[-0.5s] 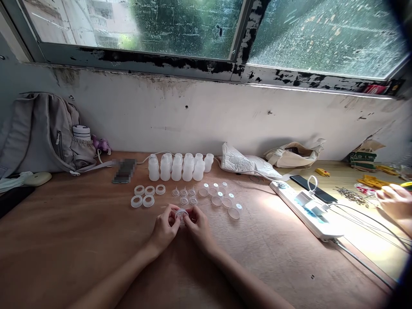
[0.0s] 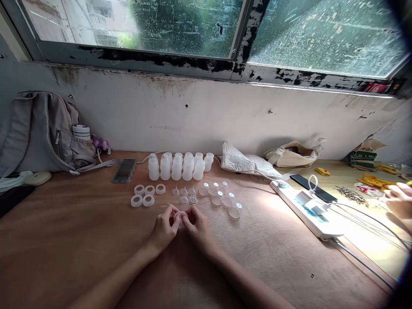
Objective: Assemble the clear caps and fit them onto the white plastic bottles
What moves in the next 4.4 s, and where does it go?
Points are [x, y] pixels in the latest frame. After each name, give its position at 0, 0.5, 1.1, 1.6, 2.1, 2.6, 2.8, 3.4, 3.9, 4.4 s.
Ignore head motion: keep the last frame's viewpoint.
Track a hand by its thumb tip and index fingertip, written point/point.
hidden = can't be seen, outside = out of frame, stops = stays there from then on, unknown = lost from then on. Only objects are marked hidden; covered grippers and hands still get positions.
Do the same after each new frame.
white plastic bottle: [169, 158] [169, 158] [169, 158] [169, 158] [169, 158] [168, 157] [167, 158] [166, 133] [175, 213] [175, 232]
screw ring with clear nipple: [181, 216] [181, 216] [177, 216] [181, 213] [192, 204] [197, 202] [197, 201] [193, 204] [193, 206] [187, 209]
left hand: [181, 215]/[181, 217] [180, 216]/[180, 216] [179, 213]/[177, 211] [179, 214]/[182, 206] [180, 189]/[180, 183] [172, 149]/[170, 148] [173, 153]/[171, 151] [163, 119]/[164, 118] [173, 194]/[173, 185] [182, 207]/[182, 199]
right hand: [183, 214]/[185, 220] [183, 215]/[183, 217] [185, 211]/[184, 207] [188, 210]/[188, 212] [200, 202]/[199, 205] [207, 199]/[204, 202] [207, 199]/[204, 202] [201, 201]/[200, 205] [202, 202]/[200, 205] [195, 207]/[193, 209]

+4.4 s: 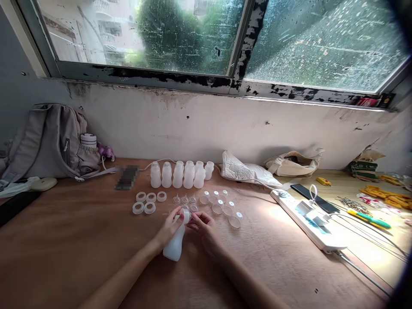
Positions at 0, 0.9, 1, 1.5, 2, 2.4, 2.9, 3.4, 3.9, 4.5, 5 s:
white plastic bottle: [175, 240] [182, 221] [182, 218] [178, 217] [175, 220] [175, 221] [176, 225] [176, 223] [181, 229] [193, 232] [188, 237]
screw ring with clear nipple: [187, 216] [196, 214] [197, 212] [192, 212] [189, 216] [189, 217] [190, 222] [189, 220] [194, 216] [203, 219] [199, 217]
left hand: [182, 215]/[183, 207] [189, 230]/[184, 210] [188, 229]/[183, 213] [180, 227]/[179, 210] [176, 231]/[178, 214] [176, 231]/[178, 214] [176, 234]/[180, 217] [176, 232]/[179, 214] [186, 232]/[186, 227] [198, 248]/[198, 232] [191, 247]/[195, 239]
right hand: [195, 215]/[194, 217] [200, 211]/[198, 211] [204, 208]/[202, 209] [199, 213]/[197, 208] [197, 219]/[195, 212] [196, 220]/[195, 213] [196, 217]/[198, 226] [196, 218]/[199, 227] [195, 221]/[192, 210] [195, 217]/[195, 214] [191, 216]/[189, 214]

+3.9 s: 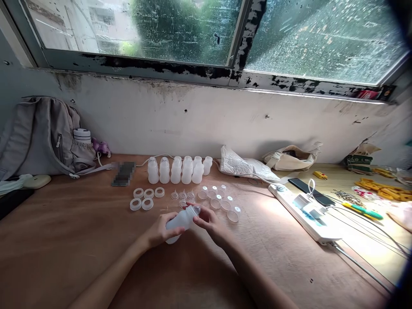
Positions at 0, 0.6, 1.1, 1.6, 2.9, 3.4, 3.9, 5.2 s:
white plastic bottle: [179, 225] [191, 227] [186, 232] [184, 223] [174, 210] [177, 216] [176, 218] [178, 222]
screw ring with clear nipple: [192, 212] [202, 215] [197, 213] [193, 208] [185, 205] [189, 213] [189, 216] [192, 220]
clear dome cap: [233, 215] [233, 215] [233, 215] [233, 215] [203, 197] [197, 212] [196, 215] [199, 220]
left hand: [185, 228]/[184, 223] [197, 244]/[196, 227] [190, 242]/[193, 234] [190, 238]/[187, 230] [175, 218]/[174, 202] [177, 226]/[178, 208] [178, 227]/[179, 209] [180, 231]/[182, 211]
right hand: [193, 216]/[190, 205] [193, 212]/[193, 209] [189, 212]/[187, 209] [182, 209]/[186, 208] [207, 202]/[205, 191] [198, 216]/[195, 206] [200, 213]/[195, 207] [200, 210]/[202, 222]

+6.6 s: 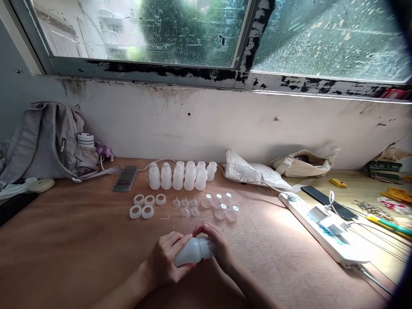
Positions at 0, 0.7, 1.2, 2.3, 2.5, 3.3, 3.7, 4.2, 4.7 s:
white plastic bottle: [189, 252] [189, 230] [189, 230] [167, 165] stops
screw ring with clear nipple: [204, 248] [192, 218] [190, 216] hidden hidden [167, 161] stops
clear dome cap: [210, 248] [193, 215] [191, 211] hidden hidden [167, 158] stops
white screw ring: [148, 212] [148, 212] [148, 212] [148, 212] [148, 212] [148, 211] [156, 212] [183, 220] [182, 225]
clear silicone nipple: [194, 212] [194, 212] [194, 212] [194, 212] [194, 212] [194, 212] [195, 213] [187, 216] [183, 224]
left hand: [192, 264]/[194, 236] [191, 239]/[190, 220] [192, 222]/[191, 206] [171, 157]/[170, 155] unknown
right hand: [204, 225]/[197, 235] [200, 231]/[193, 218] [200, 227]/[194, 218] [199, 226]/[196, 221] [200, 226]/[196, 220] [204, 222]/[199, 213] [197, 214]/[196, 211] [195, 225]/[191, 217] [189, 232]/[185, 220]

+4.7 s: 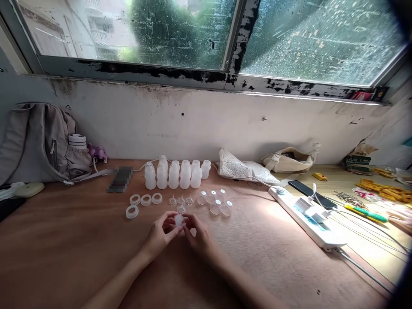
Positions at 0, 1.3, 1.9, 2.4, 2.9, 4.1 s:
white screw ring: [179, 221] [181, 227] [180, 230] [180, 235] [180, 230] [179, 230]
clear silicone nipple: [180, 220] [181, 226] [180, 229] [179, 234] [180, 229] [179, 229]
left hand: [180, 227]/[178, 215] [178, 224]/[179, 220] [178, 226]/[179, 225] [177, 232]/[175, 231] [176, 228]/[180, 221] [176, 226]/[178, 224]
right hand: [186, 227]/[182, 216] [183, 225]/[180, 219] [180, 227]/[178, 225] [178, 228]/[180, 230] [180, 225]/[178, 225] [180, 227]/[177, 226]

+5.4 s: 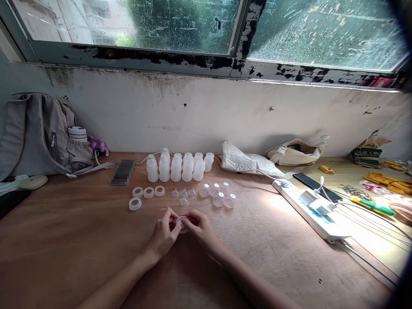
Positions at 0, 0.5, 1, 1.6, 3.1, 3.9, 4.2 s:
left hand: [182, 220]/[180, 222] [182, 219]/[180, 221] [184, 218]/[185, 221] [182, 220]/[180, 225] [183, 220]/[183, 217] [181, 219]/[183, 219] [182, 220]/[182, 213]

